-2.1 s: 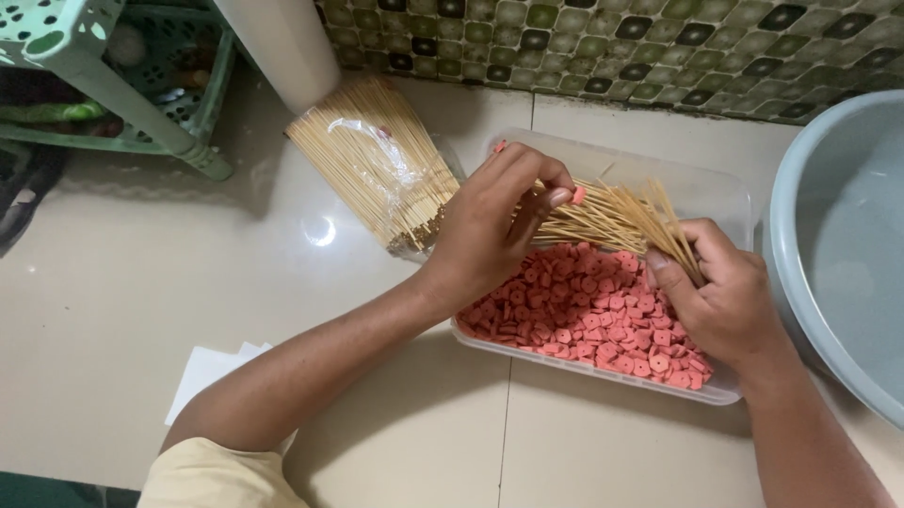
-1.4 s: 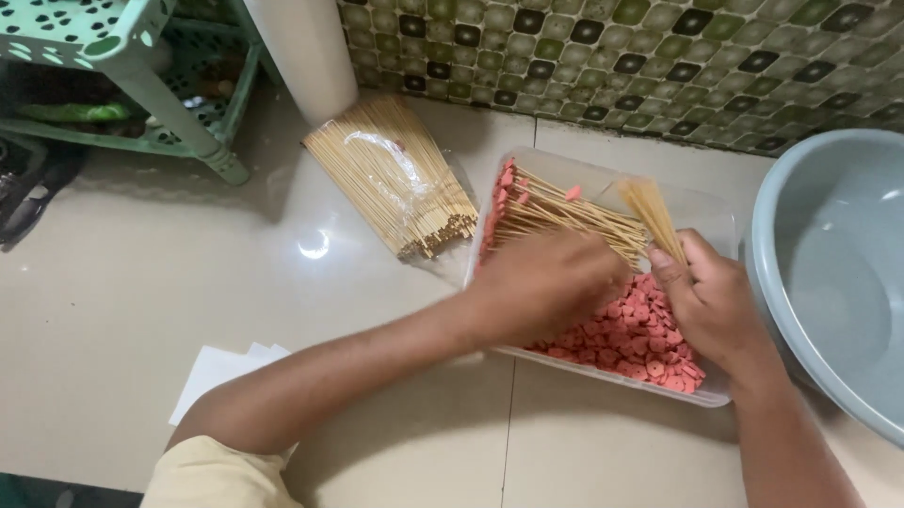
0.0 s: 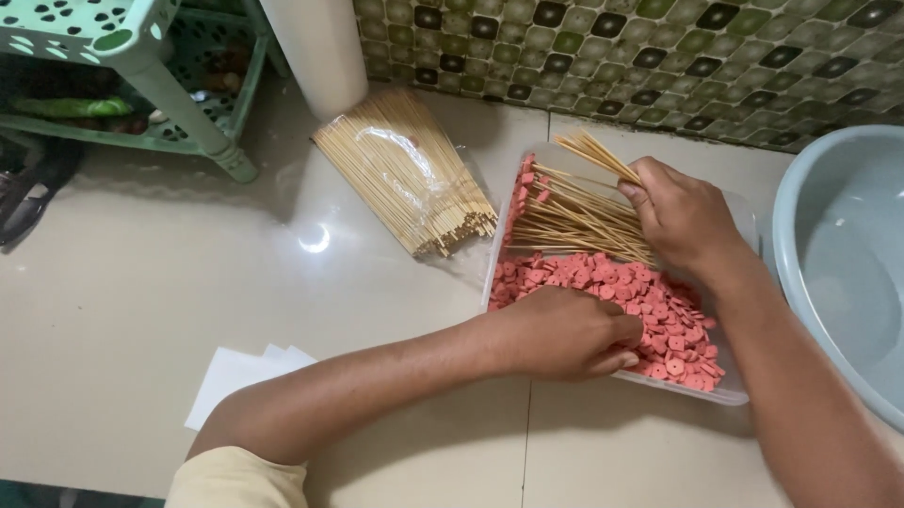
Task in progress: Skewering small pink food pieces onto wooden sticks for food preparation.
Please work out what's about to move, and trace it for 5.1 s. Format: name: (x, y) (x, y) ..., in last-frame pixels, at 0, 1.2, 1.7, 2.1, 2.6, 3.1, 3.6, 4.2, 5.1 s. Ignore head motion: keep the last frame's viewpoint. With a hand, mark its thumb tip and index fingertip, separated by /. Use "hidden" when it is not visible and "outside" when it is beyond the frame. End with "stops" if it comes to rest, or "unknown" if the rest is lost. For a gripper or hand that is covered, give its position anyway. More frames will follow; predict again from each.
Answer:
bunch of wooden skewers: (610, 164) (620, 169) (627, 253) (617, 253) (619, 253) (619, 253) (635, 248) (675, 237) (686, 243)
left hand: (638, 360)/(611, 348) (626, 355)/(617, 343) (603, 317)/(615, 329) (603, 343)/(609, 349) (590, 348)/(594, 342) (586, 343)/(582, 343) (579, 332)/(583, 334) (609, 202)/(617, 197) (618, 198)/(621, 176)
right hand: (626, 190)/(646, 197) (627, 201)/(630, 200) (641, 290)/(672, 300) (655, 294)/(661, 294) (645, 291)/(659, 294) (648, 295)/(657, 293) (650, 278)/(654, 269) (670, 265)/(670, 258) (679, 276)/(685, 259)

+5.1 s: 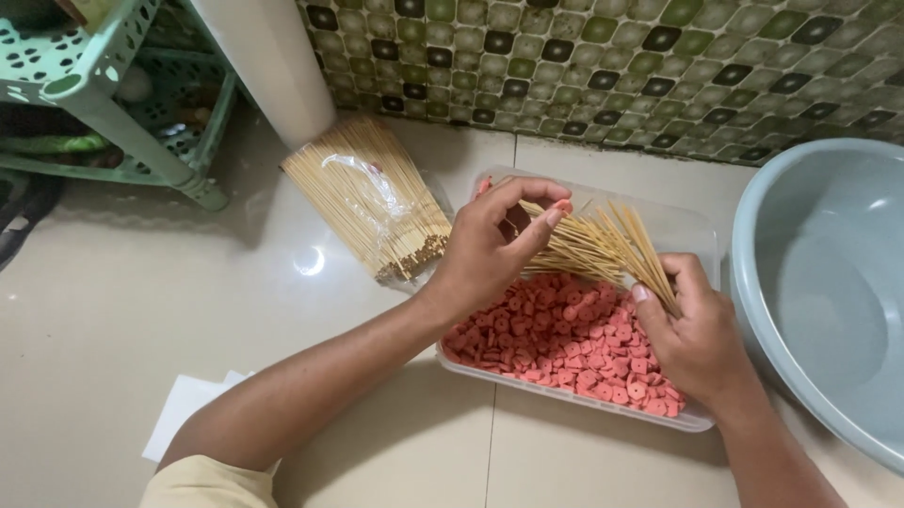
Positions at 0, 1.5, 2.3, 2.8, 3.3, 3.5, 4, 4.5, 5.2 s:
bunch of wooden skewers: (644, 261) (649, 265) (646, 268) (626, 266) (619, 265) (609, 264) (568, 241) (556, 234) (549, 225)
small pink food slice: (562, 206) (560, 220) (565, 225) (548, 236) (543, 241) (539, 247) (504, 202) hidden hidden
left hand: (560, 218)/(564, 196) (553, 224)/(569, 213) (552, 220)/(563, 206) (603, 366)/(593, 369) (597, 369)/(582, 366) (601, 369)/(583, 368) stops
right hand: (638, 294)/(645, 277) (638, 295)/(646, 277) (636, 299)/(639, 281) (625, 295)/(632, 286) (622, 294)/(624, 290) (618, 296)/(625, 295) (587, 266)/(619, 273) (567, 262)/(592, 269) (563, 251)/(588, 253)

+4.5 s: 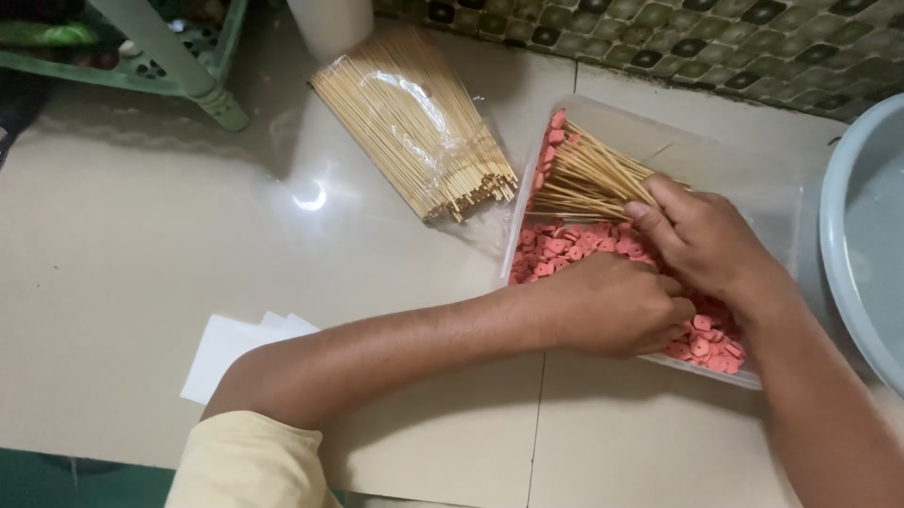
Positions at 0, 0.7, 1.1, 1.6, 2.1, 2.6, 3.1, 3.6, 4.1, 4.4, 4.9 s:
bunch of wooden skewers: (624, 179) (614, 169) (617, 160) (625, 147) (654, 162) (632, 238) (624, 243) (682, 217) (735, 216) stops
small pink food slice: hidden hidden hidden hidden hidden hidden hidden hidden (671, 128) (666, 135) (676, 150)
left hand: (676, 330)/(659, 321) (677, 330)/(652, 324) (684, 334)/(658, 320) (677, 334)/(646, 321) (647, 287)/(631, 276) (613, 299)/(644, 297) (614, 304)/(631, 293) (656, 300)/(664, 299) (669, 141)/(669, 124) (661, 150)/(666, 131) (668, 166)/(667, 149)
right hand: (633, 212)/(660, 220) (628, 198)/(655, 202) (629, 185)/(649, 192) (637, 180)/(655, 186) (672, 206)/(680, 222) (671, 281)/(663, 263) (668, 279)/(658, 263) (692, 253)/(692, 249) (716, 244)/(725, 228) (708, 249)/(715, 240) (708, 249)/(712, 241)

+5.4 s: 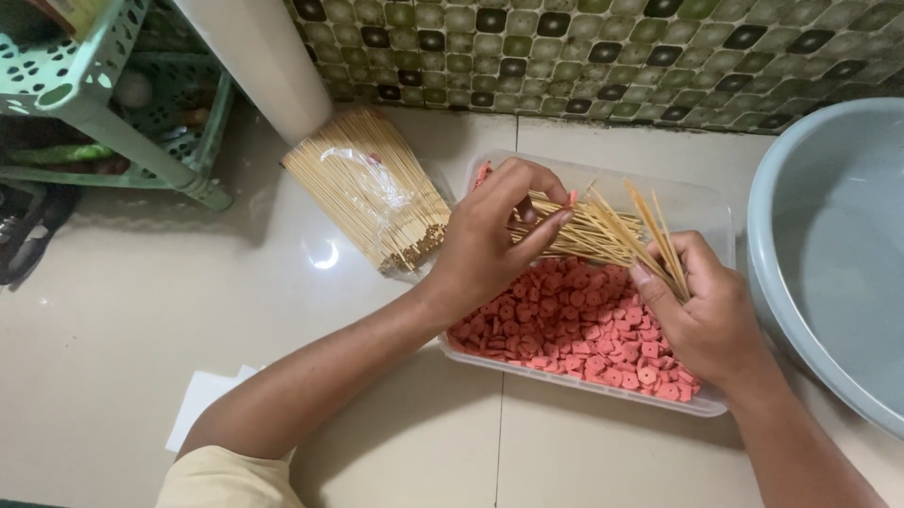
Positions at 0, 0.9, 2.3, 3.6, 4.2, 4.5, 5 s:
bunch of wooden skewers: (654, 246) (652, 245) (633, 222) (564, 153) (566, 144) (573, 134) (598, 130)
small pink food slice: (571, 199) (561, 202) (557, 196) (491, 157) (488, 158) hidden hidden
left hand: (569, 220)/(562, 206) (554, 203)/(553, 206) (608, 370)/(588, 362) (593, 366)/(580, 363) (593, 368)/(582, 366) (602, 366)/(591, 364) (604, 360)/(580, 351)
right hand: (637, 277)/(643, 269) (638, 275)/(638, 260) (632, 254)/(633, 271) (583, 181)/(592, 179) (580, 171)/(599, 166) (591, 156)/(606, 162) (606, 171)/(611, 173)

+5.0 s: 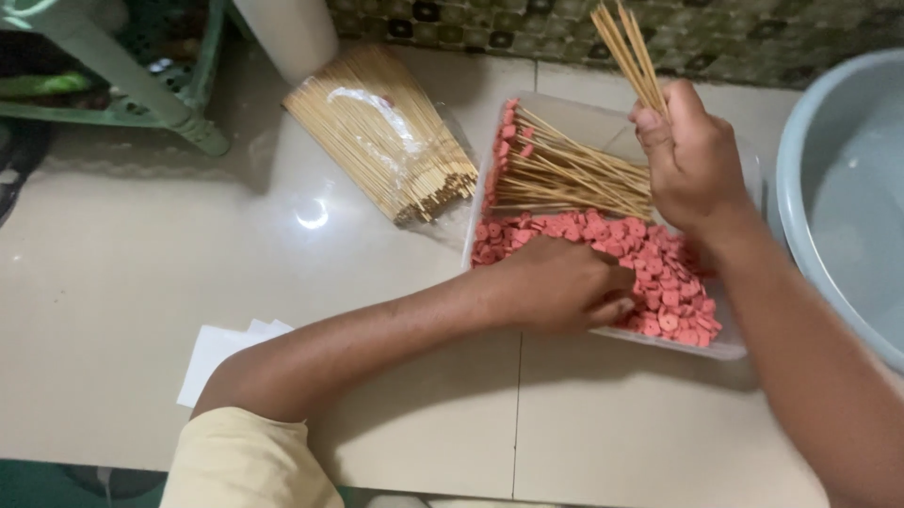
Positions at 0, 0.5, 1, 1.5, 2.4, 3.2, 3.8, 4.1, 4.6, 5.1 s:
bunch of wooden skewers: (638, 68) (627, 186) (619, 236) (626, 221) (690, 214) stops
left hand: (633, 307)/(605, 300) (605, 269)/(585, 272) (570, 271)/(597, 256) (577, 271)/(608, 258) (608, 160)/(618, 142) (604, 157)/(614, 142) (607, 159)/(617, 144) (609, 160)/(609, 150) (604, 171)/(603, 154) (598, 159)/(609, 147)
right hand: (644, 113)/(645, 116) (635, 223)/(636, 232) (639, 268)/(647, 274) (648, 258)/(648, 255) (677, 247)/(683, 232) (677, 244)/(674, 238) (675, 245)/(668, 243) (672, 246)/(670, 248) (676, 242)/(671, 243) (677, 239)/(676, 245)

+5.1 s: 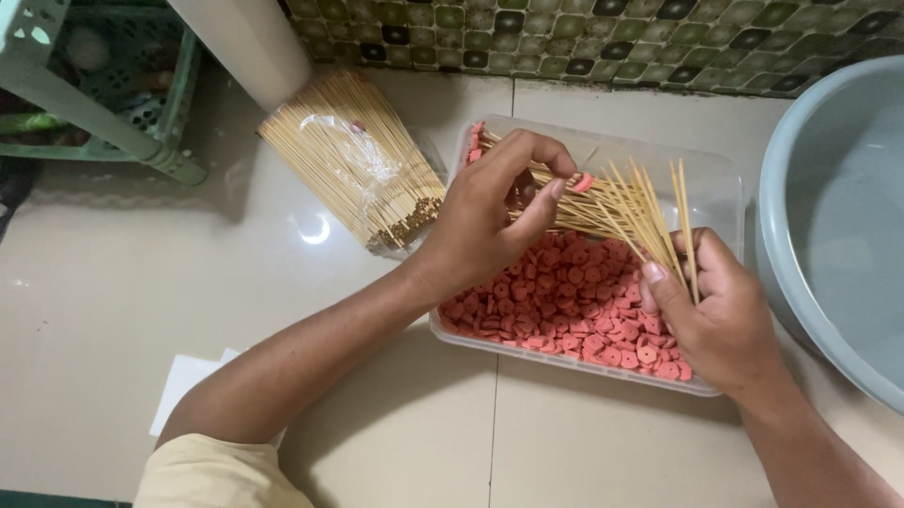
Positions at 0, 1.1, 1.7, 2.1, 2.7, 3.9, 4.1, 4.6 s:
bunch of wooden skewers: (662, 234) (664, 233) (648, 235) (617, 240) (570, 165) (545, 170) (545, 168) (557, 156)
small pink food slice: (582, 183) (574, 188) (563, 196) (537, 217) (474, 133) hidden hidden hidden
left hand: (558, 188)/(568, 176) (563, 184)/(568, 182) (616, 357)/(596, 338) (614, 347)/(597, 334) (613, 351)/(594, 338) (609, 344)/(602, 332) stops
right hand: (651, 267)/(652, 273) (654, 265)/(655, 273) (644, 266)/(655, 290) (625, 276)/(646, 288) (587, 198)/(618, 211) (570, 194)/(578, 202) (569, 193)/(578, 199) (580, 184)/(587, 194)

